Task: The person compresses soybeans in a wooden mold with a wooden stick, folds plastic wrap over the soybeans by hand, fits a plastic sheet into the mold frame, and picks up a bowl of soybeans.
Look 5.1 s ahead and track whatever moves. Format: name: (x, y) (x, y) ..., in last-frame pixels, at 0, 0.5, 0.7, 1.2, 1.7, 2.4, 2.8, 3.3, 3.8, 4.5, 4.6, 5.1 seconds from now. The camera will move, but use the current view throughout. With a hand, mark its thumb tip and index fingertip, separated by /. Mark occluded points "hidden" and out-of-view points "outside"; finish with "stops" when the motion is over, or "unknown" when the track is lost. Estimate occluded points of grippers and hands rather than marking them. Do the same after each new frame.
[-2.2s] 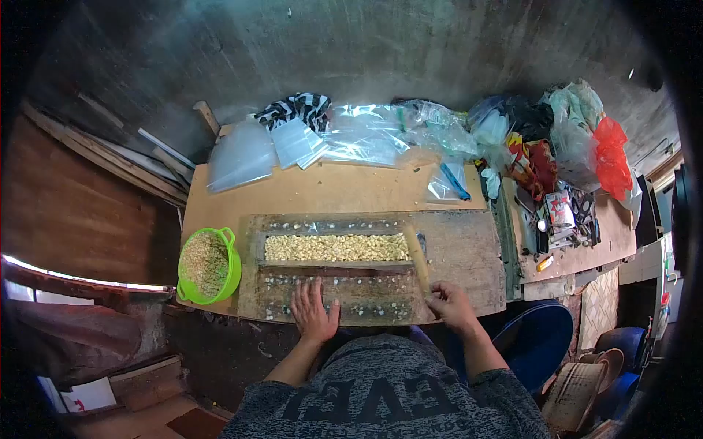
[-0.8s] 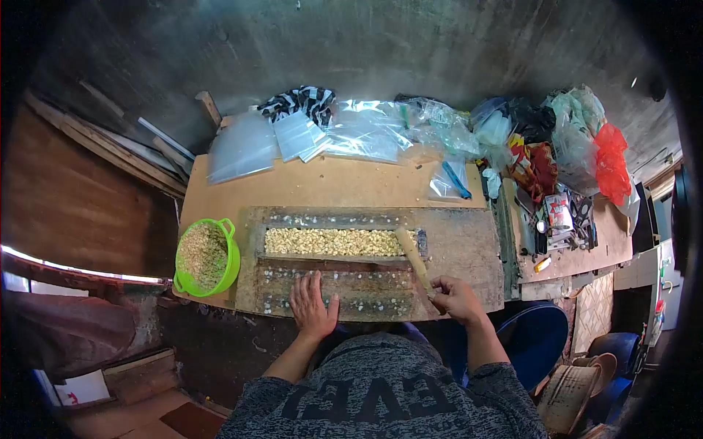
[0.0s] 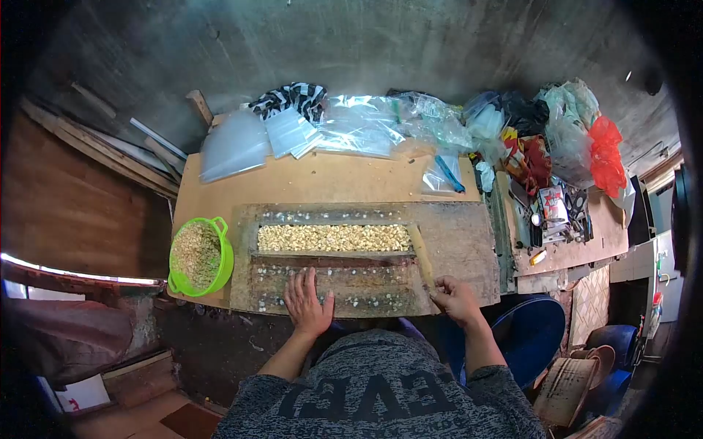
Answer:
wooden stick: (423, 259) (423, 272) (425, 273) (413, 275) (401, 270) (447, 260) (444, 266) (441, 249) stops
right hand: (430, 292)/(432, 287) (432, 305)/(433, 299) (433, 309)/(434, 302) (425, 311)/(424, 303) (412, 305)/(413, 297) (439, 290)/(442, 283) (447, 284)/(450, 281) (425, 255)/(425, 248) (437, 249)/(439, 244) (402, 238)/(402, 231) (405, 240)/(404, 232) (394, 242)/(389, 228)

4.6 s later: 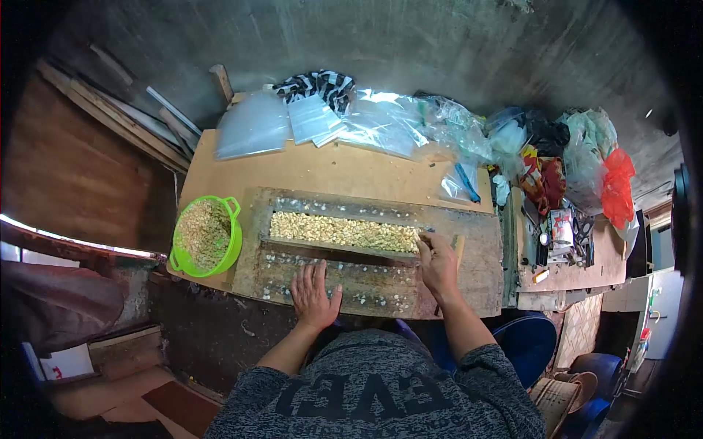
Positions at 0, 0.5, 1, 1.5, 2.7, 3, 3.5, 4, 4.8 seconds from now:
left hand: (338, 288)/(321, 261) (338, 289)/(320, 261) (313, 305)/(307, 282) (276, 321)/(272, 301) (282, 305)/(284, 290) (285, 307)/(287, 292) (289, 306)/(291, 291) (289, 306)/(291, 292) (261, 283)/(252, 263)
right hand: (422, 243)/(422, 235) (411, 244)/(408, 229) (293, 236)/(289, 223) (212, 248)/(214, 247) (382, 229)/(386, 222) (393, 227)/(391, 218) (421, 244)/(421, 236) (422, 239)/(423, 230) (415, 246)/(417, 236)

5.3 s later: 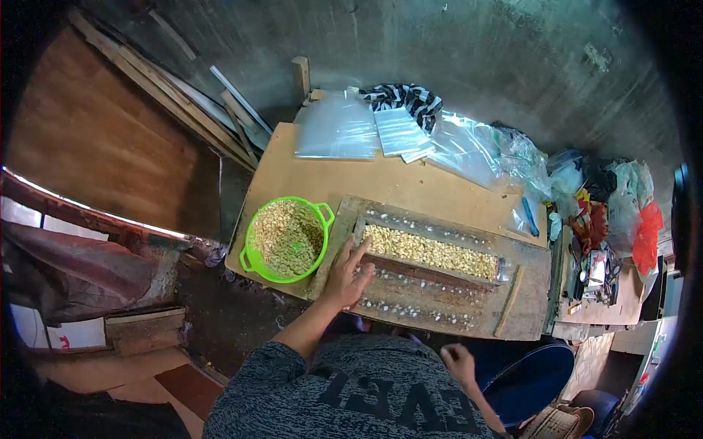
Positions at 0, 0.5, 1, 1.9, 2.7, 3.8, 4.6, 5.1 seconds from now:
left hand: (373, 267)/(368, 240) (387, 269)/(378, 240) (389, 287)/(389, 254) (379, 267)/(376, 237) (379, 268)/(377, 238) (374, 266)/(375, 237) (369, 237)/(370, 229) (368, 237)/(372, 222)
right hand: (443, 352)/(445, 348) (434, 374)/(431, 369) (371, 258)/(373, 237) (394, 262)/(398, 240) (477, 282)/(495, 267) (459, 296)/(485, 268) (496, 268)/(499, 258) (492, 271)/(503, 256)

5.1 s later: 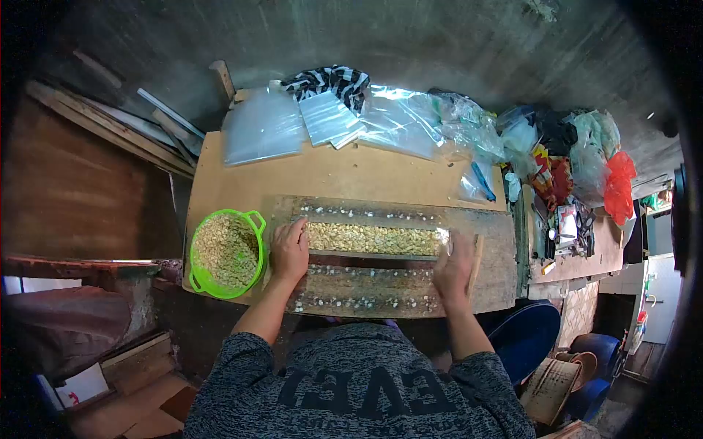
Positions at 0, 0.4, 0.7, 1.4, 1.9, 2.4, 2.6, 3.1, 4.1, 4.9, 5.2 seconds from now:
left hand: (304, 236)/(304, 220) (304, 234)/(301, 215) (335, 278)/(332, 248) (325, 272)/(311, 242) (322, 271)/(310, 240) (319, 261)/(300, 226) (328, 251)/(325, 215) (379, 245)/(376, 216) (369, 246)/(371, 228) (323, 244)/(325, 235) (322, 243)/(326, 234)
right hand: (444, 249)/(453, 232) (377, 272)/(381, 247) (377, 269)/(383, 243) (313, 231)/(316, 205) (318, 240)/(312, 224) (325, 251)/(322, 233) (334, 251)/(327, 234) (439, 257)/(447, 234) (430, 248)/(433, 232) (422, 256)/(425, 240) (424, 261)/(430, 246)

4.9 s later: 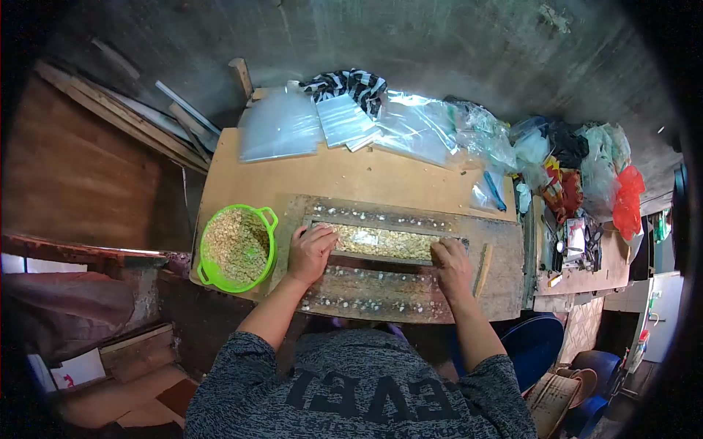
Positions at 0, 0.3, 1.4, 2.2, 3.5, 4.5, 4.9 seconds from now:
left hand: (334, 244)/(336, 236) (333, 243)/(338, 235) (391, 274)/(399, 251) (391, 273)/(399, 252) (393, 268)/(398, 249) unknown
right hand: (431, 261)/(435, 245) (433, 266)/(439, 252) (407, 315)/(414, 295) (533, 300)/(540, 294) (527, 295)/(527, 293) (418, 257)/(418, 250) (396, 254)/(397, 244)

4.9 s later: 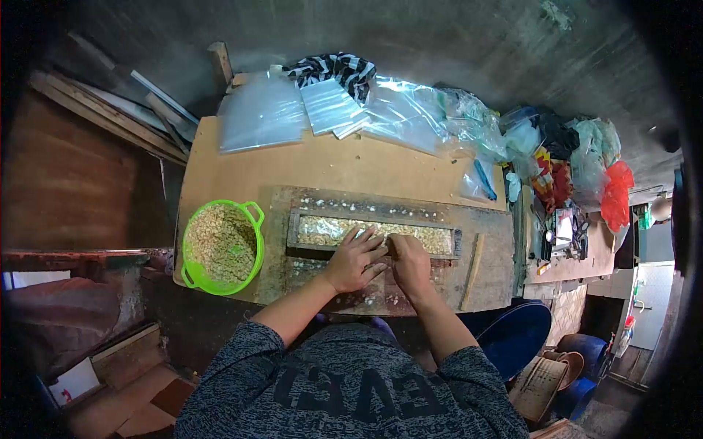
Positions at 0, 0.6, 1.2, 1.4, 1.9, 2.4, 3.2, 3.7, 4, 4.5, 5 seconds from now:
left hand: (381, 268)/(386, 248) (403, 269)/(406, 249) (432, 275)/(440, 251) (429, 275)/(439, 249) (414, 276)/(420, 251) (405, 275)/(409, 249) (372, 269)/(376, 246) (360, 269)/(365, 243) (358, 271)/(364, 244) (337, 268)/(337, 244) (333, 268)/(334, 244)
right hand: (390, 247)/(391, 237) (457, 269)/(458, 263) (460, 256)/(460, 249) (450, 250)/(450, 242) (449, 251)/(449, 244) (438, 250)/(439, 243) (430, 252)/(431, 246) (373, 242)/(374, 232) (374, 246)/(374, 238) (354, 242)/(354, 234) (339, 240)/(338, 232)

